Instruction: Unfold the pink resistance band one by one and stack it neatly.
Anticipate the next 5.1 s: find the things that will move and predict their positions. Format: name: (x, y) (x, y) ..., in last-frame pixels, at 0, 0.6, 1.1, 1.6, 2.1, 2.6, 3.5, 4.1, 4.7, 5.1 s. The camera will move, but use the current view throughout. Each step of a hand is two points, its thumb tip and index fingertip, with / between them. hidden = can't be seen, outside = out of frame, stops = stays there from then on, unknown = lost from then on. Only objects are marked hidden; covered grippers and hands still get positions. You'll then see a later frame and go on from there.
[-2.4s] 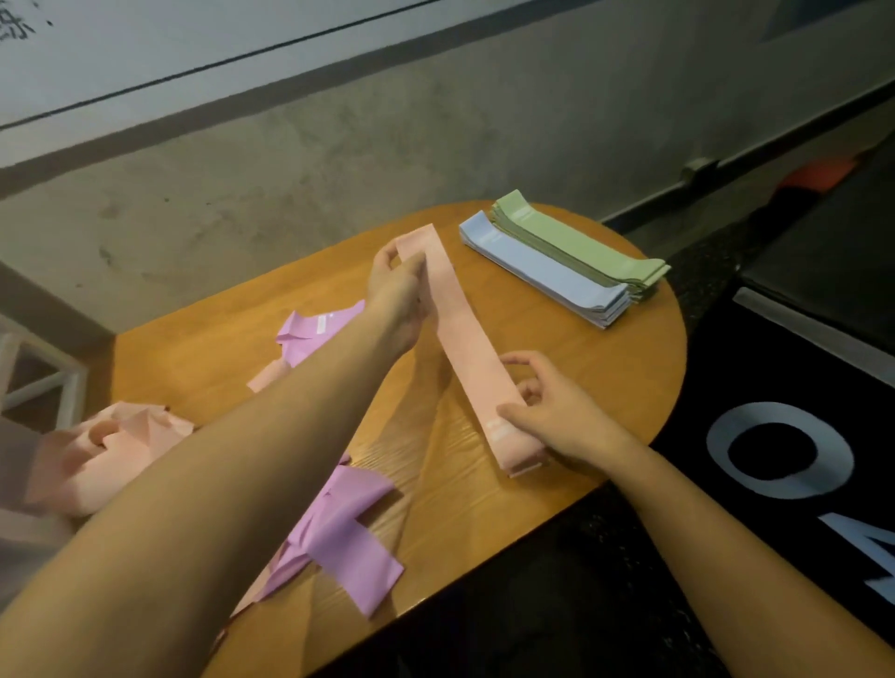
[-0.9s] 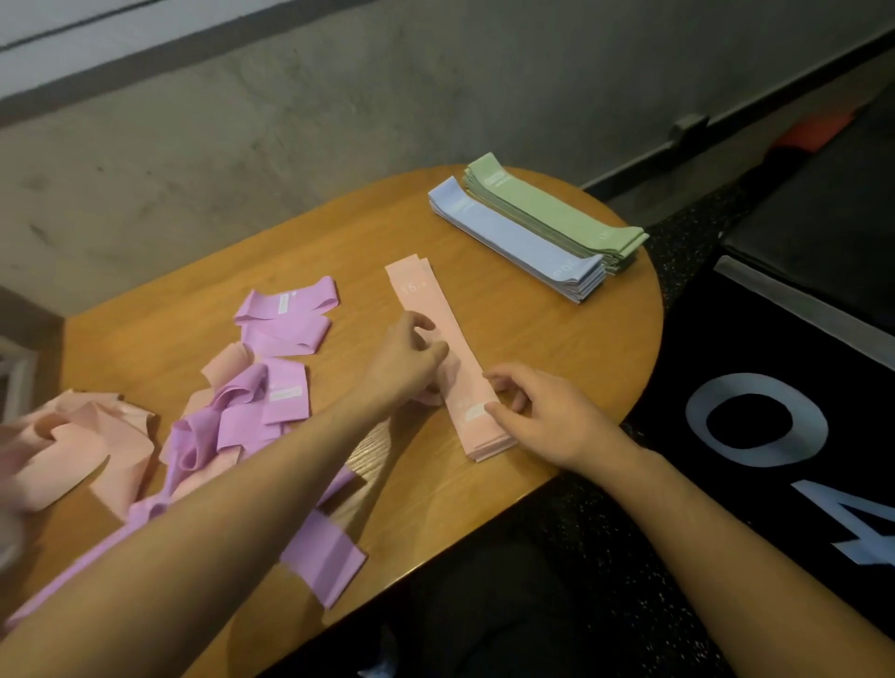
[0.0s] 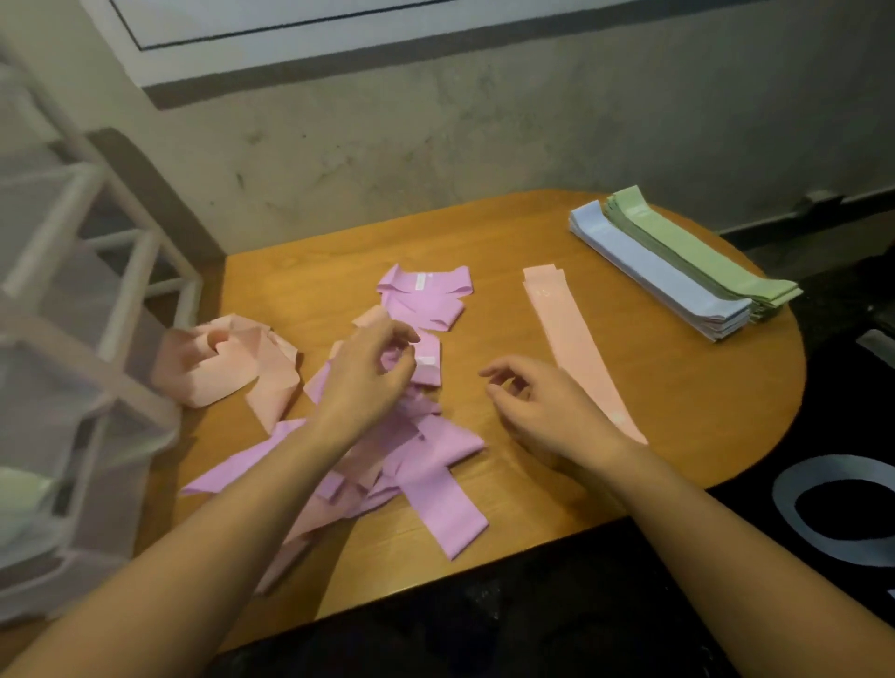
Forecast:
pink resistance band: (268, 366) (268, 366) (264, 362) (260, 370) (337, 408) (361, 406) (409, 376) (400, 386) (419, 405) (461, 388)
left hand: (405, 353)/(418, 345) (278, 404)/(268, 390) (264, 402)/(247, 379) (306, 417)/(249, 358) (310, 425)/(306, 400) (314, 437)/(315, 423) (355, 376)/(339, 381) (381, 349)/(389, 345) (408, 350)/(396, 330) (432, 344)/(433, 336)
right hand: (490, 387)/(478, 376) (328, 373)/(306, 367) (278, 404)/(290, 395) (278, 384)/(281, 378) (351, 356)/(357, 351) (378, 374)/(400, 346) (452, 344)/(468, 342) (437, 356)/(431, 324) (443, 357)/(427, 352) (466, 328)/(453, 324)

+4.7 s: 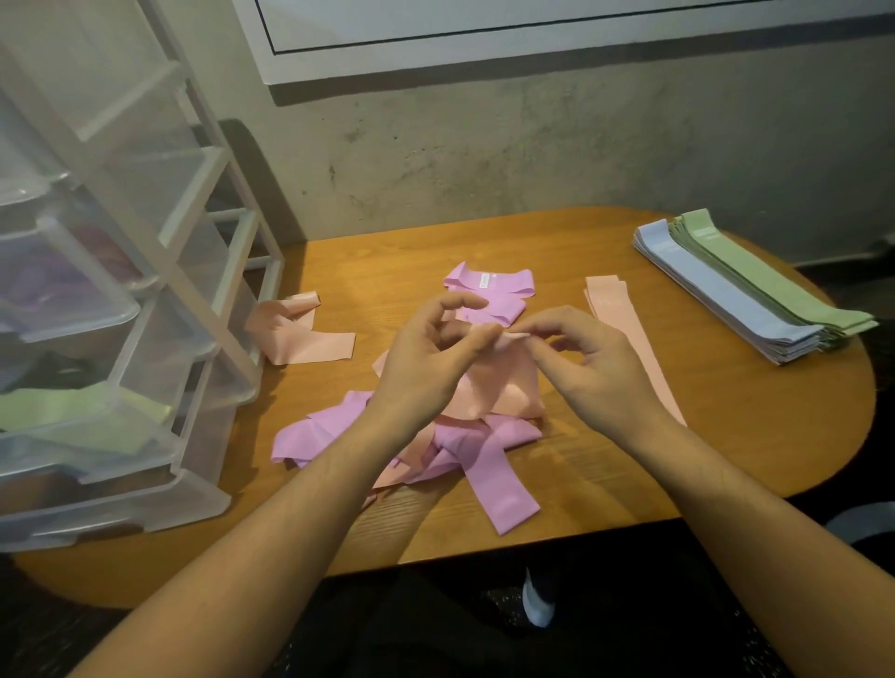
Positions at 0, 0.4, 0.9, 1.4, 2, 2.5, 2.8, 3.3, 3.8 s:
pink resistance band: (495, 380) (536, 370) (560, 350) (560, 323) (558, 346) (608, 335) (634, 337) (659, 350) (641, 366)
left hand: (494, 328)/(487, 307) (518, 324)/(520, 317) (543, 303)/(543, 305) (513, 257)/(527, 246) (485, 275)/(491, 266) (533, 265)/(530, 272) (560, 264)/(556, 264) (613, 261)/(608, 260) (608, 283)/(606, 279)
right hand: (525, 338)/(511, 332) (548, 314)/(537, 309) (561, 282)/(554, 273) (575, 312)/(567, 309) (573, 321)/(570, 320) (627, 344)/(620, 336) (668, 352)/(665, 370) (692, 398)/(696, 369) (666, 416)/(662, 397)

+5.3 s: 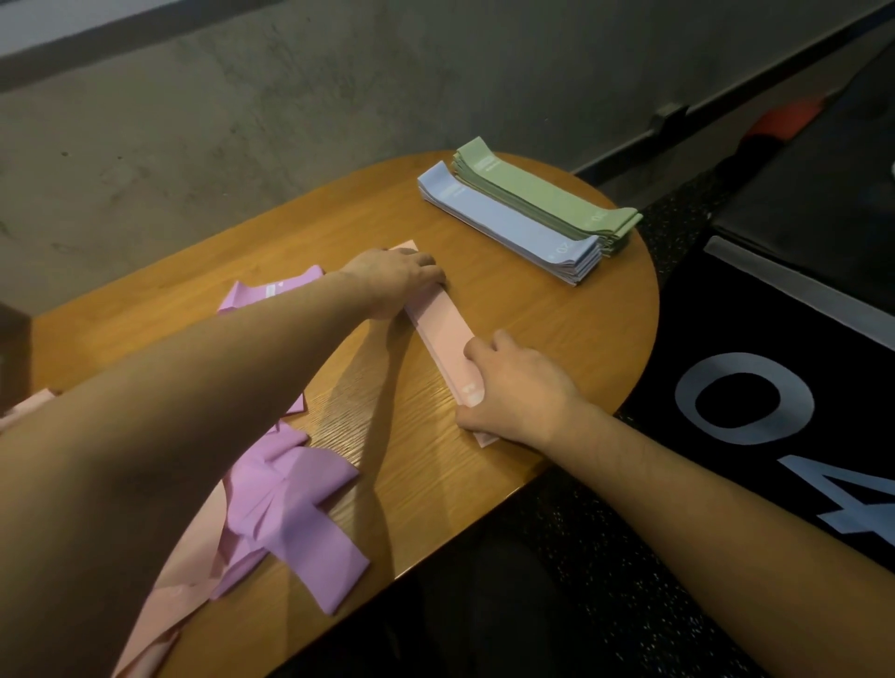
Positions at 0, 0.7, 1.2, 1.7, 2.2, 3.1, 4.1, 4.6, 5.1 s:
pink resistance band: (450, 340) (405, 333) stops
pink resistance band: hidden hidden (187, 529) (187, 529) (169, 505) (193, 452) (239, 470) (243, 397) (294, 424)
left hand: (402, 306)/(445, 274) (311, 391)/(321, 372) (146, 483)/(149, 455) (124, 492)/(142, 470) (118, 509)/(175, 466) (185, 501)/(201, 478) (196, 482)/(231, 458) (192, 478)/(224, 452) (255, 449)/(215, 363)
right hand: (455, 411)/(472, 354) (376, 401)/(376, 380) (235, 442)/(221, 431) (217, 524)/(164, 518) (183, 481)/(166, 485) (202, 376)/(204, 388) (217, 480)/(284, 440) (240, 383)/(273, 412) (251, 407)/(277, 427)

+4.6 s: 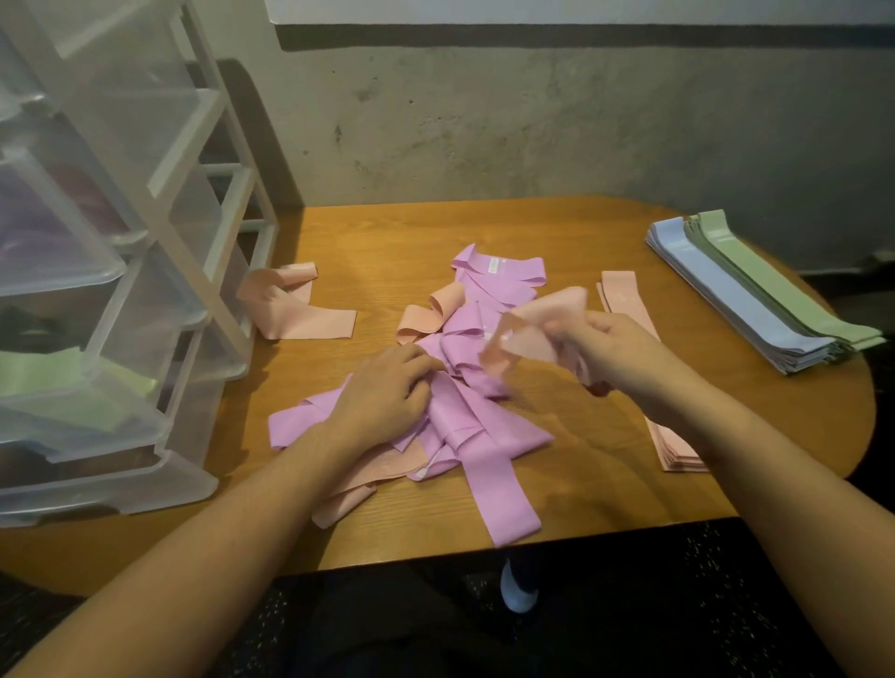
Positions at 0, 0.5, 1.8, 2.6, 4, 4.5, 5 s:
pink resistance band: (538, 333) (583, 370) (676, 394) (659, 385) (685, 415) (702, 354) (714, 339)
left hand: (422, 377)/(439, 371) (548, 374)/(540, 298) (645, 361)/(654, 310) (641, 354)/(638, 356) (695, 331)/(709, 306) (690, 260)/(703, 233) (680, 238)/(674, 236)
right hand: (544, 321)/(544, 355) (565, 341)/(546, 367) (678, 337)/(651, 315) (680, 356)/(674, 334) (752, 288)/(722, 281) (700, 357)/(664, 342) (748, 360)/(732, 356)

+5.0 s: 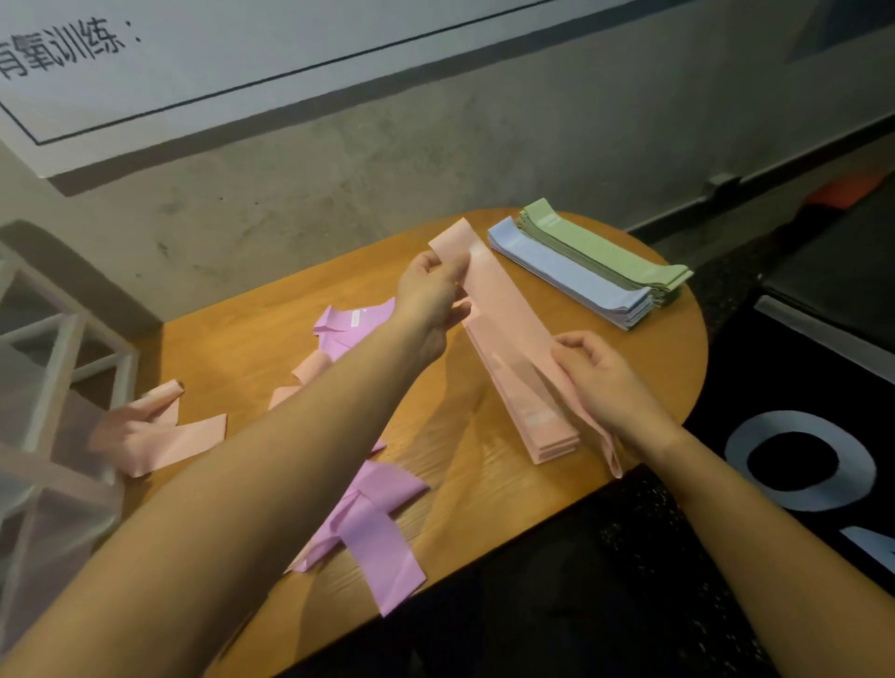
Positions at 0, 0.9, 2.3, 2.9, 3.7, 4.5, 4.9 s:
pink resistance band: (520, 335) (516, 366) (484, 350) stops
pink resistance band: (305, 373) (305, 373) (305, 373) (305, 373) (304, 403) (380, 412) (411, 413)
left hand: (463, 256)/(462, 254) (469, 288)/(464, 286) (422, 338)/(428, 321) (283, 452)/(285, 438) (273, 454)/(265, 433) (280, 435)/(265, 392) (343, 417)/(337, 372)
right hand: (554, 344)/(545, 343) (532, 396)/(528, 369) (482, 398)/(486, 351) (350, 413)/(337, 401) (281, 392)/(287, 395) (363, 380)/(344, 391) (361, 376)/(351, 379)

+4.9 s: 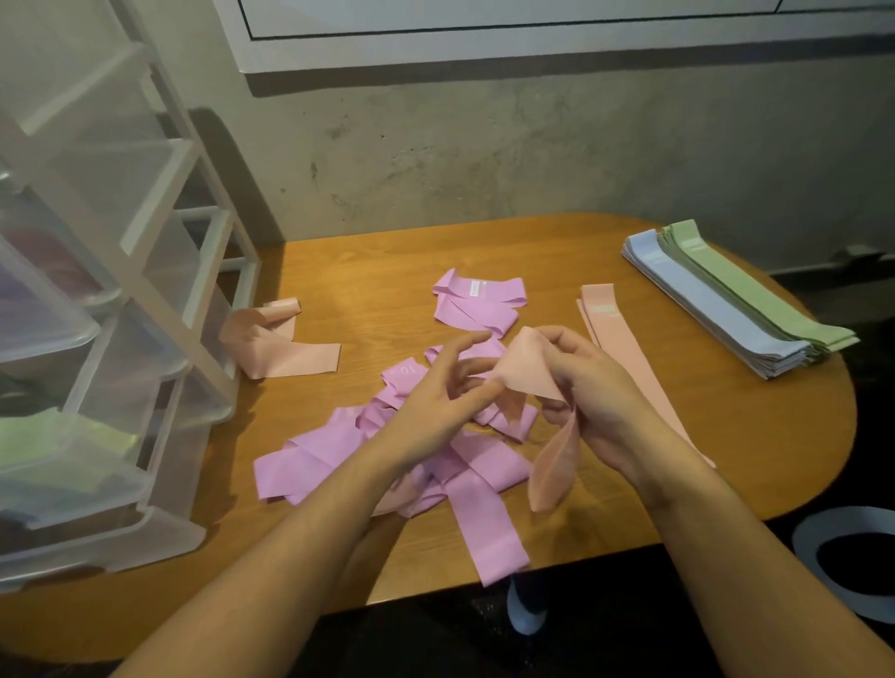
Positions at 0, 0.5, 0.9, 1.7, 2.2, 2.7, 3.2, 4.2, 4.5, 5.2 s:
pink resistance band: (543, 398) (575, 401) (561, 384) (603, 366) (655, 348) (675, 356) (648, 365) (636, 381) stops
left hand: (504, 383)/(495, 337) (501, 364)/(509, 347) (496, 336)/(475, 287) (563, 244)/(560, 231) (609, 235)/(606, 236) (621, 255)/(621, 252) (614, 271)/(612, 268) (598, 286)/(594, 273) (578, 285)/(581, 275) (370, 400)/(382, 391)
right hand: (526, 348)/(516, 349) (569, 392)/(525, 332) (550, 373)/(545, 353) (612, 397)/(594, 386) (678, 379)/(678, 397) (716, 394)/(719, 397) (678, 420)/(676, 403) (674, 441)/(665, 387) (686, 404)/(682, 371) (511, 404)/(498, 385)

